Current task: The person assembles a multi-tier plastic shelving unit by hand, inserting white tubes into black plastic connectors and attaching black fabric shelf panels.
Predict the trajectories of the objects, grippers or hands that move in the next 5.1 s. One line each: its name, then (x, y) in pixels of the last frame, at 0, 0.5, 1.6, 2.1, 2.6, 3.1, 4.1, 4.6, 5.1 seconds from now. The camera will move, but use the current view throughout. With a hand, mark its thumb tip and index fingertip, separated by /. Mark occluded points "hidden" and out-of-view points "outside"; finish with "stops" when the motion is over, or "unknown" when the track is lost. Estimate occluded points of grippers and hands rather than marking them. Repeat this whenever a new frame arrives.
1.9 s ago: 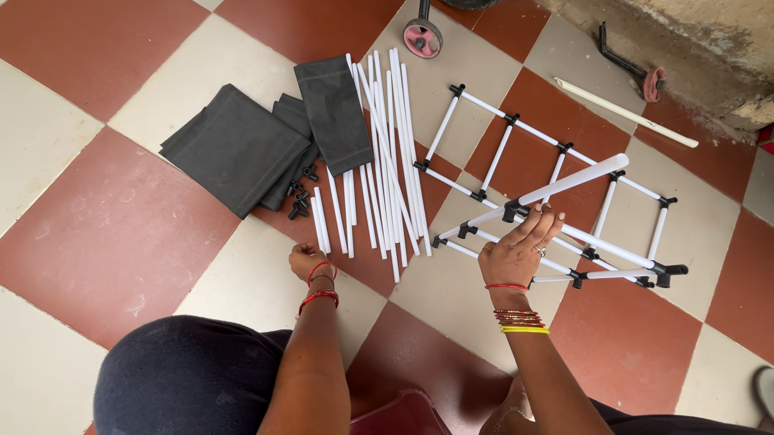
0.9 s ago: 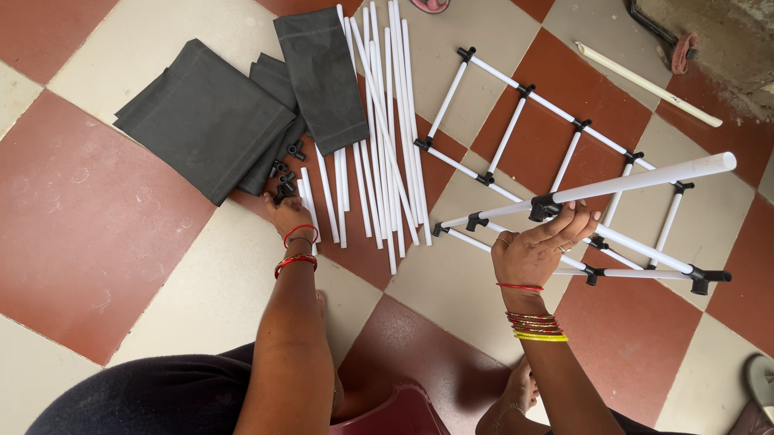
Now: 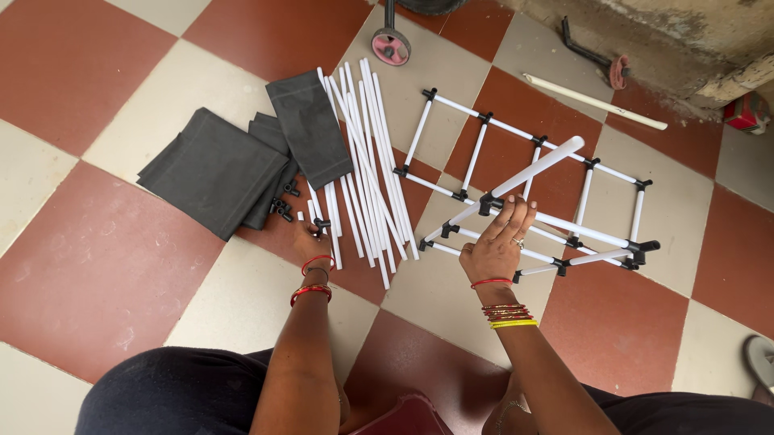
white tube rack frame with black joints: (532, 230) (525, 237) (524, 239) (524, 237) (524, 237) (525, 235) (512, 242) (510, 241) (507, 234)
black plastic connector: (319, 226) (369, 192) (538, 160) (536, 164) (534, 165) (499, 151) (525, 171) (498, 168) (502, 163)
left hand: (321, 234)/(314, 229) (370, 199)/(363, 190) (542, 145)/(520, 135) (546, 159)/(516, 144) (538, 176)/(514, 144) (481, 181)/(484, 172) (477, 181)/(477, 173) (475, 181)/(477, 171) (470, 177)/(473, 167)
right hand: (479, 241)/(517, 199) (466, 261)/(505, 209) (454, 275)/(483, 203) (451, 275)/(479, 205) (451, 277)/(479, 206) (460, 276)/(478, 205) (514, 156)/(530, 134) (492, 145)/(515, 160) (500, 158)/(521, 131)

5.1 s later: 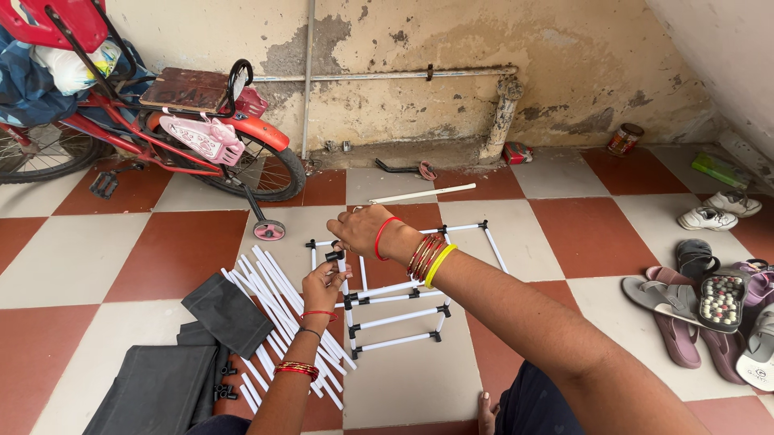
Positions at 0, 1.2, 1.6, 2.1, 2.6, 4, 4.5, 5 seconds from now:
black plastic connector: (336, 251) (340, 257) (336, 254) (340, 250) (343, 253) (345, 258) (346, 255) (344, 224)
left hand: (346, 272)/(345, 265) (346, 273)/(345, 263) (345, 271)/(343, 264) (345, 272)/(344, 266) (345, 273)/(344, 267) (349, 273)/(348, 269) (355, 273)/(351, 267) (332, 318)/(333, 308)
right hand: (337, 249)/(342, 230) (333, 251)/(338, 232) (327, 247)/(345, 244) (321, 240)/(350, 248) (342, 258)/(335, 246) (365, 310)/(364, 277) (371, 336)/(365, 282) (368, 338)/(364, 279)

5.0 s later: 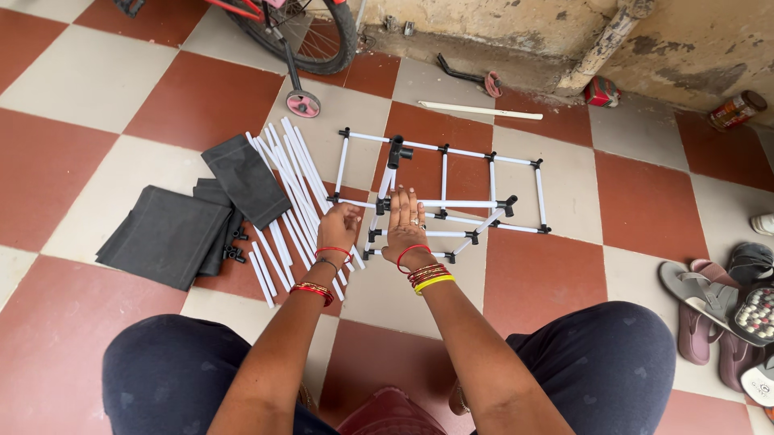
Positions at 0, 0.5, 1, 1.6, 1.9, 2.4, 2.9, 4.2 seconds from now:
white tube rack frame with black joints: (439, 215) (450, 210) (450, 200) (449, 188) stops
white plastic tube: (269, 256) (269, 256) (269, 256) (269, 256) (269, 256) (269, 256) (275, 248) (302, 270)
white plastic tube: (283, 254) (283, 254) (283, 254) (283, 254) (285, 241) (290, 247) (293, 243) (313, 291)
white plastic tube: hidden (287, 237) (287, 237) (290, 236) (291, 237) (307, 261) (319, 283) (319, 283)
left hand: (354, 220)/(357, 210) (315, 261)/(314, 258) (288, 285)/(287, 281) (299, 269)/(301, 260) (309, 273)/(302, 253) (322, 289)/(320, 282) (306, 278)/(302, 266) (327, 303)/(320, 305)
right hand: (386, 249)/(398, 190) (403, 240)/(411, 185) (415, 214)/(415, 178) (418, 205)/(416, 172) stops

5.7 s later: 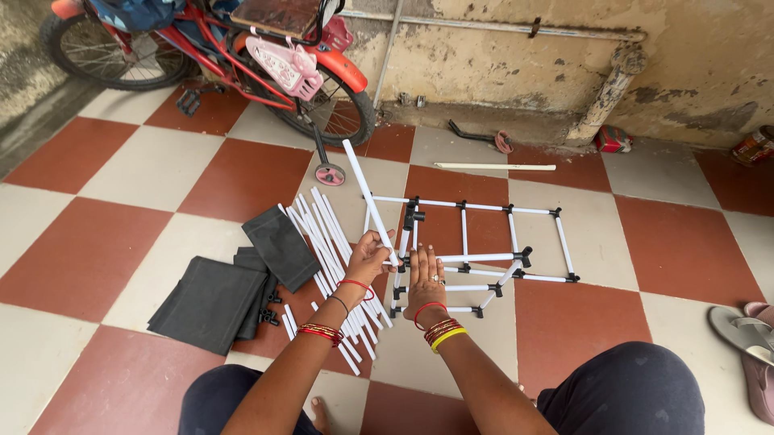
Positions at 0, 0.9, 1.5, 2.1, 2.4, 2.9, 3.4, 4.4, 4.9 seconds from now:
white plastic tube: (369, 201) (356, 207) (343, 229) (385, 245) (459, 200) (475, 216) (482, 213) (482, 216) (499, 217)
left hand: (389, 248)/(386, 244) (399, 237)/(398, 227) (406, 252)/(403, 244) (387, 242)/(391, 227) (390, 237)/(401, 234) (393, 237)/(403, 234) (392, 238)/(403, 236) (394, 186)/(406, 206) (390, 190)/(398, 215)
right hand: (414, 308)/(417, 250) (425, 260)/(415, 250) (383, 244)/(379, 232) (415, 251)/(415, 238) (449, 229)/(451, 222) (461, 214)/(453, 212) (461, 210)/(461, 218) (459, 205)/(459, 226) (444, 228)/(450, 209)

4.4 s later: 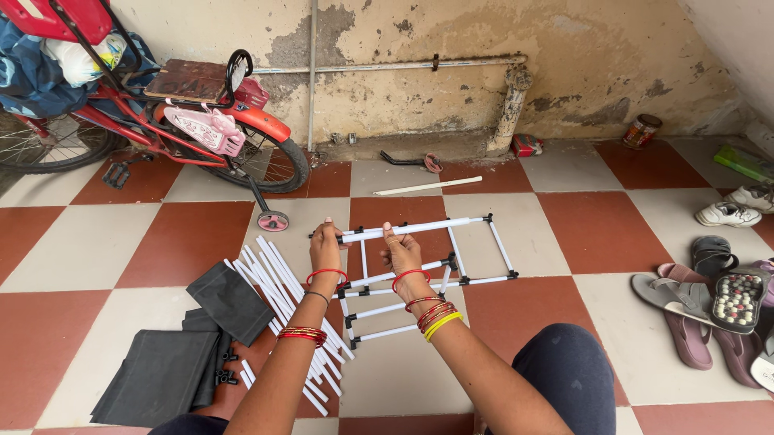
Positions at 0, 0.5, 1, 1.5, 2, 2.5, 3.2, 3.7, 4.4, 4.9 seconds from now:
white tube rack frame with black joints: (394, 280) (396, 276) (399, 278) (397, 280) (399, 279) (395, 283) (401, 278) (400, 275) (409, 265) (408, 255)
black plastic connector: (335, 239) (337, 238) (340, 241) (340, 241) (344, 240) (344, 243) (343, 239) (343, 232) (339, 209) (339, 209)
white plastic tube: (405, 230) (407, 228) (409, 231) (408, 232) (411, 231) (409, 227) (412, 199) stops
left hand: (325, 217)/(342, 233) (323, 220)/(335, 242) (328, 225)/(337, 248) (329, 223)/(336, 246) (330, 221)/(336, 247) (332, 225)/(341, 248) (329, 221)/(340, 243) (330, 217)/(352, 233) (318, 322)/(316, 315) (299, 332)/(298, 328)
right hand: (387, 223)/(391, 242) (370, 246)/(371, 228) (378, 241)/(367, 236) (363, 234)/(366, 243) (371, 243)/(362, 235) (367, 239)/(369, 250) (344, 293)/(355, 265) (344, 314)/(355, 276) (359, 313)/(363, 261) (362, 297)/(367, 254)

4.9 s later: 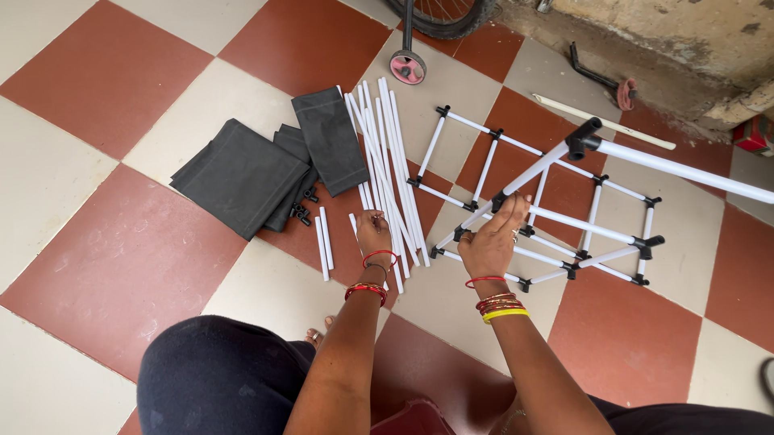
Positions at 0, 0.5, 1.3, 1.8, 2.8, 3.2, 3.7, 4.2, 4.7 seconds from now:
white tube rack frame with black joints: (562, 224) (556, 213) (547, 206) (549, 204) (552, 222) (543, 229) (530, 231) stops
black plastic connector: (302, 215) (302, 215) (303, 211) (303, 209) (377, 209) (419, 202) (486, 217) (481, 207) (483, 210)
left hand: (380, 221)/(380, 217) (321, 215)/(317, 207) (317, 221)/(312, 212) (320, 219)/(315, 210) (374, 210)/(372, 202) (416, 202)/(417, 195) (480, 216)/(487, 203) (471, 207)/(480, 195) (471, 204)/(480, 192)
right hand: (473, 234)/(514, 195) (478, 223)/(519, 188) (479, 220)/(517, 187) (477, 221)/(517, 184) (459, 242)/(499, 194) (454, 252)/(492, 197) (446, 262)/(477, 207) (465, 241)/(492, 202) (488, 224)/(493, 210)

